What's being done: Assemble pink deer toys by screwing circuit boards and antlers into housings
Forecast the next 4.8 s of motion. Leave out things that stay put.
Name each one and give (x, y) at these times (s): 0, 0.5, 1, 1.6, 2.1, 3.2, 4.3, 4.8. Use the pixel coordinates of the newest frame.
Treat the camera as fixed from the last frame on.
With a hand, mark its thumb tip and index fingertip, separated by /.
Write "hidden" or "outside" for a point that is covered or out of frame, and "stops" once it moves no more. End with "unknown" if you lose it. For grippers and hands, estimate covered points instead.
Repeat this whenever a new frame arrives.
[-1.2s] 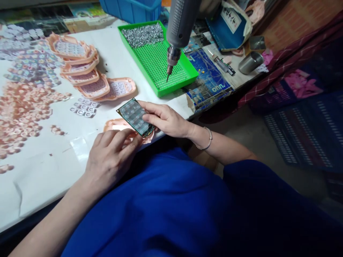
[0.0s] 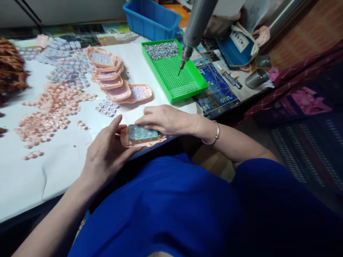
green circuit board: (144, 133) (144, 135) (143, 136) (143, 137) (144, 137) (158, 126) (165, 122) (166, 120)
pink toy front housing: (143, 137) (140, 138) (140, 139) (140, 140) (140, 140) (156, 128) (164, 123) (164, 122)
gray electric screwdriver: (198, 21) (198, 21) (198, 21) (198, 21) (198, 21) (198, 21) outside (227, 11)
left hand: (135, 143)/(123, 113) (137, 146)/(116, 113) (141, 149)/(117, 114) (140, 147)/(117, 115) (140, 148)/(118, 116) (148, 140)/(157, 132) (160, 129)/(164, 128) (163, 127)/(160, 133)
right hand: (142, 129)/(137, 126) (145, 146)/(137, 129) (145, 147)/(138, 131) (145, 145)/(140, 132) (147, 144)/(141, 132) outside (221, 6)/(205, 31) (182, 32)/(184, 12)

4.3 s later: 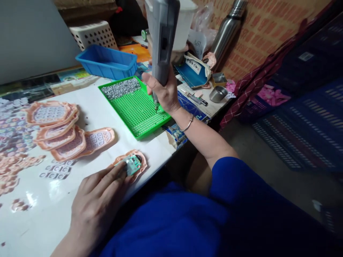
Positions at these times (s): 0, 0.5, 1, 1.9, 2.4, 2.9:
gray electric screwdriver: (163, 39) (125, 87) (116, 93) (115, 96) (108, 102) (110, 92)
left hand: (124, 178)/(128, 177) (126, 177)/(125, 184) stops
right hand: (146, 59)/(150, 72) (96, 100)/(100, 77) (67, 126)/(104, 115) (80, 143)/(103, 112) (80, 140)/(104, 105) (66, 149)/(95, 119)

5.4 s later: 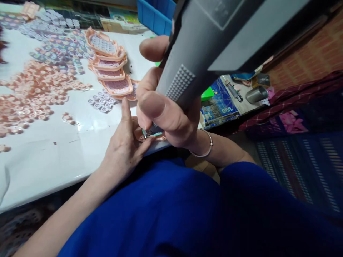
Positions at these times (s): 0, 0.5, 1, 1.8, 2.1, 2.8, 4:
green circuit board: (154, 131) (154, 130) (155, 129) (133, 134) (133, 134) (133, 134) (143, 132)
pink toy front housing: (151, 135) (152, 133) (154, 132) (133, 136) (133, 136) (133, 136) (142, 134)
brown plastic antler: hidden hidden hidden hidden hidden (84, 76) (154, 114)
left hand: (155, 135)/(150, 115) (152, 134)/(149, 113) (147, 137)/(125, 95) outside unknown

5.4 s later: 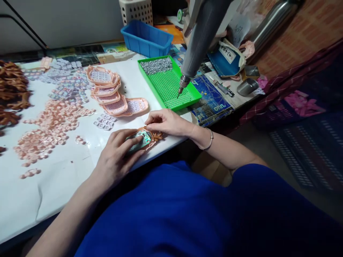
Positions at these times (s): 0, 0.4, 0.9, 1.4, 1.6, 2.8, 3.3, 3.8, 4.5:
pink toy front housing: (139, 143) (139, 143) (139, 142) (139, 142) (140, 142) (97, 124) (92, 130) (81, 122) (110, 136)
brown plastic antler: (157, 136) (157, 135) (158, 136) (156, 138) hidden hidden hidden hidden (78, 130)
pink toy back cover: hidden hidden hidden hidden hidden hidden hidden (69, 50) (113, 128)
left hand: (141, 149)/(144, 139) (142, 149)/(144, 140) (141, 149)/(144, 139) (142, 150)/(145, 140) (142, 150)/(143, 140) (91, 112)/(121, 117) (102, 116)/(120, 119) (51, 89)/(89, 96) (81, 142)/(104, 111)
right hand: (147, 128)/(147, 128) (145, 127)/(147, 126) (146, 127)/(148, 126) (147, 128)/(148, 129) (147, 128)/(145, 128) (81, 61)/(96, 55) (84, 73)/(96, 70) (45, 57)/(69, 42) (124, 139)/(94, 111)

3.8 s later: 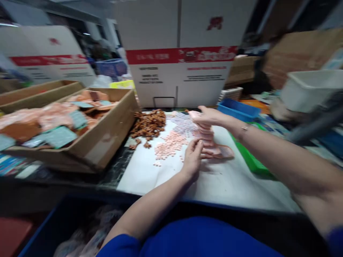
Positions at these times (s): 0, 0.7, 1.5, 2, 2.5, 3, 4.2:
pink toy front housing: (203, 153) (221, 168) (224, 168) (228, 175) (239, 184) (237, 187) (231, 183)
brown plastic antler: hidden (206, 147) (212, 147) (221, 159) (231, 157) (234, 160) (221, 153)
brown plastic antler: hidden (202, 156) (205, 158) (211, 171) (217, 165) (219, 166) (207, 161)
pink toy back cover: (197, 116) (221, 164) (224, 164) (227, 171) (239, 180) (237, 185) (231, 181)
left hand: (204, 136)/(205, 139) (224, 167)/(215, 151) (225, 172)/(212, 153) (223, 180)/(212, 163) (234, 172)/(226, 159) (238, 173)/(232, 167) (228, 165)/(222, 159)
right hand: (189, 118)/(197, 112) (219, 174)/(211, 149) (220, 181)/(219, 152) (241, 168)/(223, 157) (245, 167)/(230, 169) (233, 167)/(230, 171) (236, 173)/(236, 178)

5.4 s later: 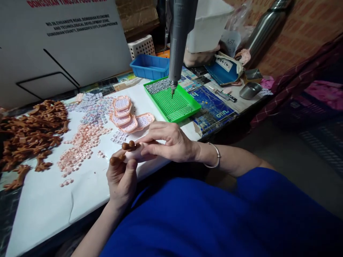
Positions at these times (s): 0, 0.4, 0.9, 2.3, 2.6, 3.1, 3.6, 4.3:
pink toy front housing: (140, 156) (138, 151) (162, 162) (169, 147) (167, 148) (167, 148) (168, 150) (175, 157)
gray electric screwdriver: (181, 32) (181, 32) (181, 32) (219, 32) (203, 50) (191, 59) (175, 61) (209, 46)
brown plastic antler: (130, 146) (114, 137) (155, 134) (167, 122) (166, 124) (166, 123) (171, 127) (179, 132)
brown plastic antler: (115, 162) (109, 151) (143, 141) (155, 127) (153, 128) (154, 128) (157, 128) (165, 133)
pink toy back cover: (140, 151) (138, 146) (162, 160) (169, 145) (168, 146) (167, 146) (169, 149) (175, 156)
left hand: (133, 159)/(129, 151) (121, 149)/(118, 141) (158, 152)/(155, 146) (172, 132)/(163, 129) (169, 132)/(162, 127) (170, 132)/(163, 127) (175, 133)/(166, 130) (177, 147)/(174, 141)
right hand: (137, 150)/(140, 150) (144, 147)/(147, 144) unknown

